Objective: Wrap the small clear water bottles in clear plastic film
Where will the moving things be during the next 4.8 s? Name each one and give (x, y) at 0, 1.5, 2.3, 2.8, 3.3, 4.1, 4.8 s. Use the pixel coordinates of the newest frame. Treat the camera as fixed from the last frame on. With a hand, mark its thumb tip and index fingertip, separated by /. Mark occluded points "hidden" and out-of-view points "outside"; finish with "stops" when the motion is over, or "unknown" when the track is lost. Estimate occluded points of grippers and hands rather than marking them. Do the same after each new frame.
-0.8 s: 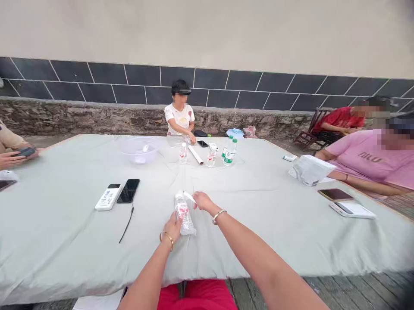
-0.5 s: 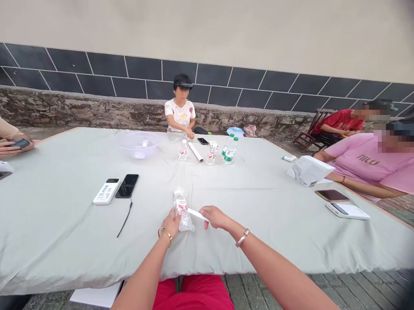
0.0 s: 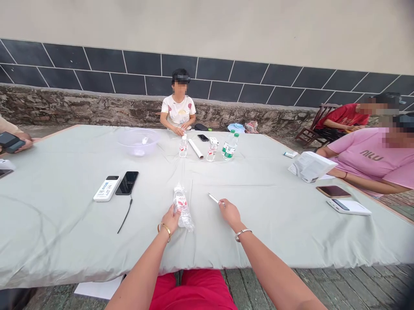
small clear water bottle with red label: (182, 207) (179, 208) (154, 205) (164, 206) (164, 206) (161, 204) (161, 204)
piece of clear plastic film: (185, 216) (181, 211) (170, 204) (175, 202) (162, 207) (172, 201) (165, 203)
left hand: (179, 209)/(174, 205) (178, 209)/(177, 200) (151, 202)/(148, 201) (152, 204)/(153, 211) (148, 204)/(149, 208) (146, 204)/(147, 203) unknown
right hand: (222, 203)/(220, 203) (184, 202)/(184, 192) (183, 207)/(182, 199) (193, 208)/(189, 202) (165, 196)/(171, 196) (198, 205)/(193, 200) (101, 242)/(96, 226)

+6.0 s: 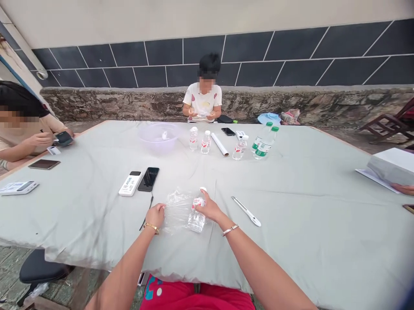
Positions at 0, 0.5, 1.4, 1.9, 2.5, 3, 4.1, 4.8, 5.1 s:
small clear water bottle with red label: (198, 211) (203, 202) (213, 188) (220, 165) (219, 178) (221, 178) (219, 145) stops
piece of clear plastic film: (180, 211) (187, 209) (167, 193) (179, 199) (179, 197) (193, 196) (179, 191) (194, 205) (193, 206)
left hand: (164, 206)/(167, 206) (176, 209)/(170, 212) (175, 208)/(174, 212) (185, 213)/(183, 219) (185, 209)/(184, 214) (198, 214)/(198, 217) (183, 177)/(182, 182) (189, 192)/(190, 203) (195, 203)/(196, 204)

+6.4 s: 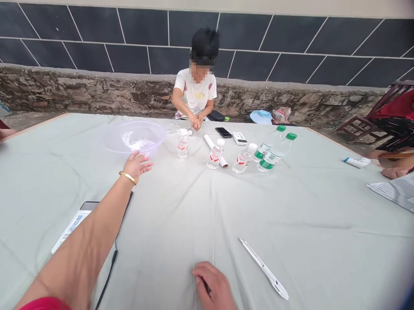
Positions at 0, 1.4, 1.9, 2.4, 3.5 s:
small clear water bottle with red label: (183, 144) (192, 285) (191, 263) (188, 264) (187, 285)
white utility knife: (265, 270) (265, 270) (253, 259) (208, 245) (262, 287)
piece of clear plastic film: hidden (192, 266) (191, 251) (190, 262) (190, 284)
left hand: (148, 157)/(144, 155) (175, 257)/(182, 253) (191, 255)/(178, 243) (182, 252)/(175, 242) (181, 264)/(173, 253)
right hand: (201, 272)/(191, 271) (190, 286)/(185, 271) (250, 262)/(251, 250) (213, 241)/(207, 237) (197, 251)/(194, 257)

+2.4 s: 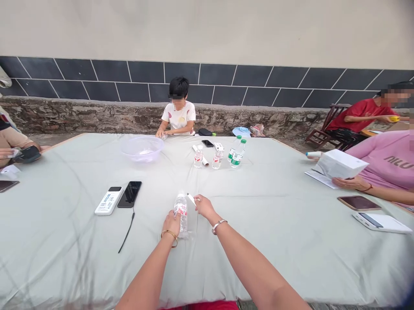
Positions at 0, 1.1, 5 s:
small clear water bottle with red label: (181, 213) (180, 221) (181, 226)
white utility knife: (192, 200) (219, 215) (219, 215)
piece of clear plastic film: (183, 220) (183, 231) hidden
right hand: (196, 200)/(193, 201) (187, 209)/(186, 216) (182, 233)/(181, 221)

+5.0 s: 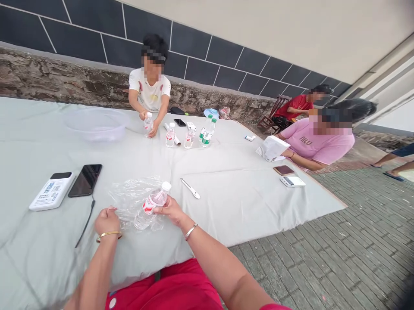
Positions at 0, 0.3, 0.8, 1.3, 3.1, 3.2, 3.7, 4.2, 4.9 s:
small clear water bottle with red label: (153, 205) (175, 169) (171, 166) (172, 164) hidden (162, 131) stops
piece of clear plastic film: hidden (136, 193) (127, 197) (133, 219) (142, 199) (138, 196) (104, 133) (103, 129) (103, 129)
right hand: (155, 211)/(154, 200) (168, 175)/(176, 168) (164, 175)/(166, 168) (132, 225)/(135, 223) unknown

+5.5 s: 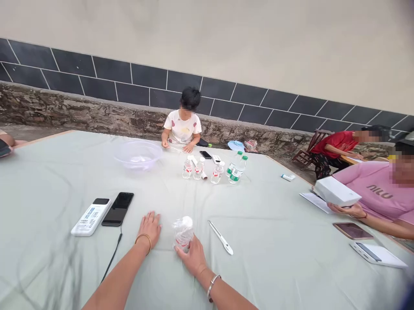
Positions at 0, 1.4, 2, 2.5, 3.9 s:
small clear water bottle with red label: (184, 234) (185, 246) (185, 246) (185, 245) (182, 249)
left hand: (159, 224)/(159, 215) (164, 263)/(159, 243) unknown
right hand: (180, 245)/(178, 232) (177, 257)/(182, 239) (177, 258)/(183, 242) (177, 258)/(184, 242) (191, 244)/(194, 245)

